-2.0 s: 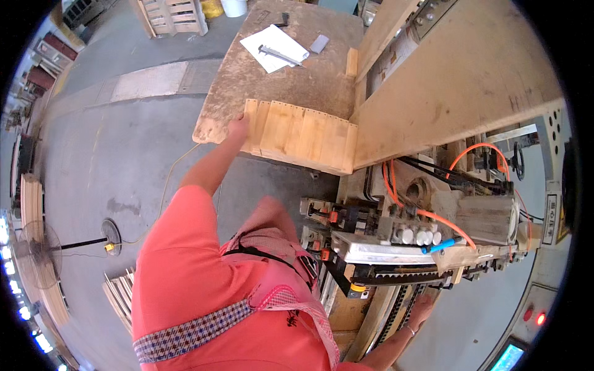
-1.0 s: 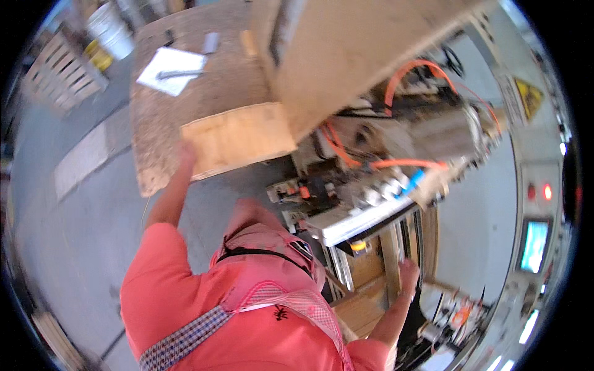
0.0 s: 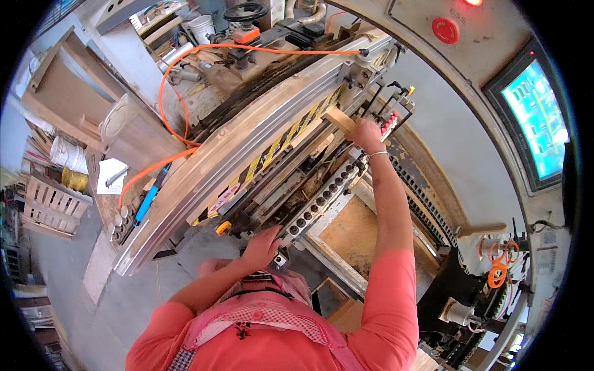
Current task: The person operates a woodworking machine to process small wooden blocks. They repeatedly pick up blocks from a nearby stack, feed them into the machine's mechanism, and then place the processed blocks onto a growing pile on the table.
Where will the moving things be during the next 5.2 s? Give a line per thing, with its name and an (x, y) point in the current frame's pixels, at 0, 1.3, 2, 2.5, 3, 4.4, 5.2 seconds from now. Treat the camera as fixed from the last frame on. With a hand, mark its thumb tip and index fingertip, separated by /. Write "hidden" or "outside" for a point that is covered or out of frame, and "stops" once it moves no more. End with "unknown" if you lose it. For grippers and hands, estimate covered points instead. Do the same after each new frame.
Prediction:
left hand: (280, 242)/(280, 226) (278, 241)/(278, 228) (278, 241)/(279, 227) (278, 241)/(279, 227) (276, 243)/(278, 229) (281, 223)/(283, 206) (281, 212)/(283, 196)
right hand: (349, 135)/(357, 125) (341, 139)/(351, 131) (340, 139)/(351, 132) (339, 138)/(351, 131) (341, 137)/(349, 132) (335, 340)/(341, 340) outside

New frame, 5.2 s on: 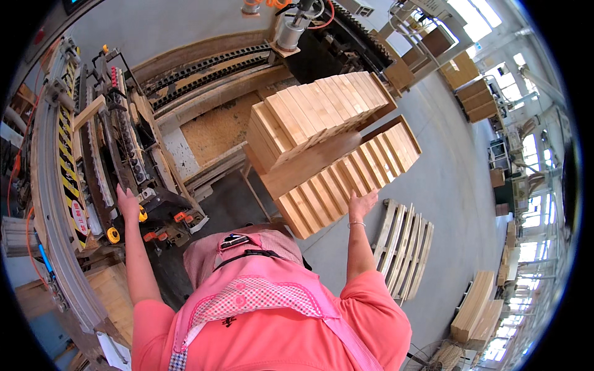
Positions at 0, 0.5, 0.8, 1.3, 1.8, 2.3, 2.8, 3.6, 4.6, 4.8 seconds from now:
small wooden block: (89, 112) (89, 112) (89, 112) (89, 112) (89, 112) (90, 116) (119, 176) (132, 180) stops
small wooden block: (349, 178) (352, 172) (341, 171) (222, 129) (95, 114) (95, 114) (132, 165) (99, 114) (93, 122) (91, 123)
left hand: (126, 188)/(117, 182) (128, 188)/(119, 182) (133, 188)/(124, 184) (140, 187)/(129, 183) (143, 197)/(132, 189) (142, 195)/(130, 189) (135, 170)/(130, 168) (149, 177)/(136, 174) (147, 183)/(133, 177) (147, 185)/(134, 178)
right hand: (353, 191)/(375, 190) (347, 183)/(358, 179) (334, 186)/(346, 178) (219, 144)/(218, 126) (104, 106)/(104, 101) (102, 111)/(101, 104) (140, 164)/(133, 158) (106, 112)/(107, 104) (104, 115)/(104, 108) (102, 118)/(103, 109)

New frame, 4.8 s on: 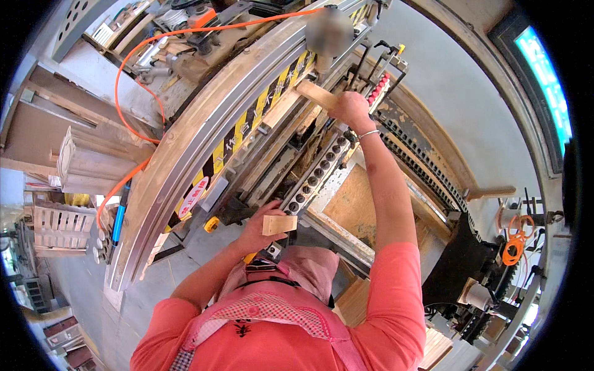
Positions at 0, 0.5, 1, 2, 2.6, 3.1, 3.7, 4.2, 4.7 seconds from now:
small wooden block: (278, 224) (279, 225) (280, 226) (283, 226) (281, 224) (158, 263) (161, 234) (163, 234) (157, 233)
small wooden block: (319, 96) (319, 95) (318, 95) (321, 94) (333, 92) (349, 106) hidden hidden hidden
left hand: (284, 236)/(285, 218) (286, 237)/(284, 216) (286, 238)/(285, 217) (292, 238)/(290, 216) (291, 236)/(286, 212) (154, 266)/(155, 260) (158, 234)/(156, 230) (158, 235)/(155, 232) (160, 247)/(157, 245)
right hand: (332, 112)/(342, 107) (332, 111)/(342, 107) (328, 108)/(338, 102) (330, 107)/(341, 102) (340, 103)/(348, 94) (337, 147)/(346, 135) (368, 232)/(372, 227) (352, 248)/(358, 241) (366, 238)/(375, 237)

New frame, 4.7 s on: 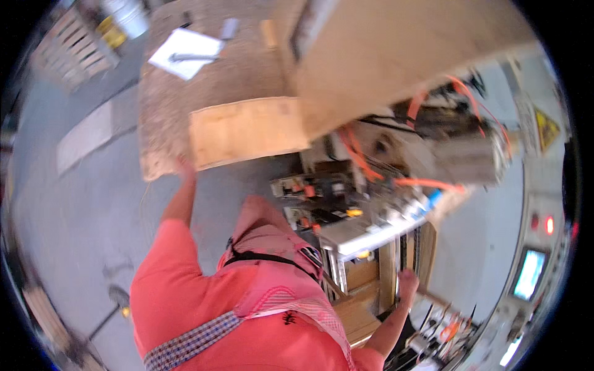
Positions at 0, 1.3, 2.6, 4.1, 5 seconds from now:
small wooden block: hidden (440, 174) (439, 173) (449, 183) (449, 183)
left hand: (185, 159)/(180, 154) (262, 214)/(262, 208) (277, 218)/(278, 215) (269, 199)/(272, 196) (274, 212)/(276, 209)
right hand: (399, 273)/(403, 275) (437, 184)/(444, 186) (437, 182)/(441, 184) (327, 349)/(330, 351) (300, 370)/outside

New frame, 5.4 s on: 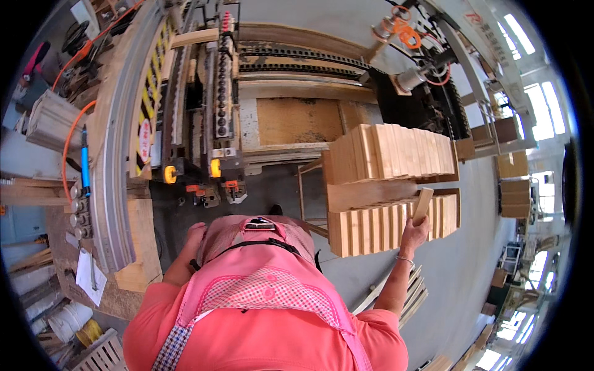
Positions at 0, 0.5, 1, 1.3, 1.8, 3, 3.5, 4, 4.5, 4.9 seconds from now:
small wooden block: (195, 38) (195, 38) (195, 38) (190, 44) (208, 75) (216, 115) (216, 107) (219, 102) (218, 99) (193, 166)
small wooden block: (422, 207) (299, 70) (193, 35) (190, 38) (207, 65) (189, 39) stops
left hand: (206, 226)/(205, 222) (200, 216)/(199, 212) (202, 214)/(199, 209) (192, 191)/(188, 186) (221, 98)/(214, 93) (220, 135)/(218, 130) (221, 132)/(221, 128) (228, 128)/(228, 124) (232, 119)/(231, 118) (212, 172)/(206, 168)
right hand: (411, 217)/(425, 215) (319, 92)/(321, 75) (210, 43)/(211, 36) (205, 47)/(207, 40) (238, 77)/(230, 66) (201, 51)/(207, 40) (197, 51)/(206, 41) (194, 51)/(202, 42) (195, 50)/(201, 40) (195, 48)/(201, 37)

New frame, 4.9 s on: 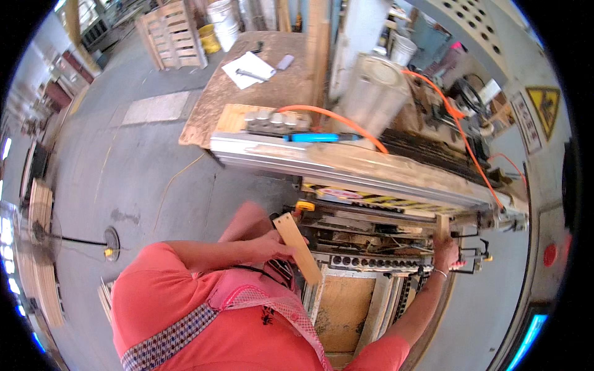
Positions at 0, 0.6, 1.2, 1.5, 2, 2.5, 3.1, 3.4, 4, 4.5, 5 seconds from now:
small wooden block: (298, 248) (204, 136) (224, 135) (223, 133) (224, 129) (224, 129) hidden hidden hidden hidden hidden
small wooden block: (444, 230) (441, 245) (441, 245) (441, 245) (441, 245) (441, 245) (441, 228) stops
left hand: (296, 251)/(305, 242) (208, 140)/(211, 136) (229, 140)/(230, 139) (227, 141)/(228, 142) (215, 153)/(214, 149) (237, 195)/(237, 197) (235, 209)/(236, 205) (243, 207)/(245, 202) (240, 209)/(240, 204) (243, 210)/(245, 204) (244, 211)/(245, 205)
right hand: (435, 235)/(445, 240) (406, 285)/(412, 288) (348, 338)/(355, 341) (326, 338)/(332, 344) (299, 340)/(305, 345) (393, 290)/(400, 294) (430, 241)/(439, 243) stops

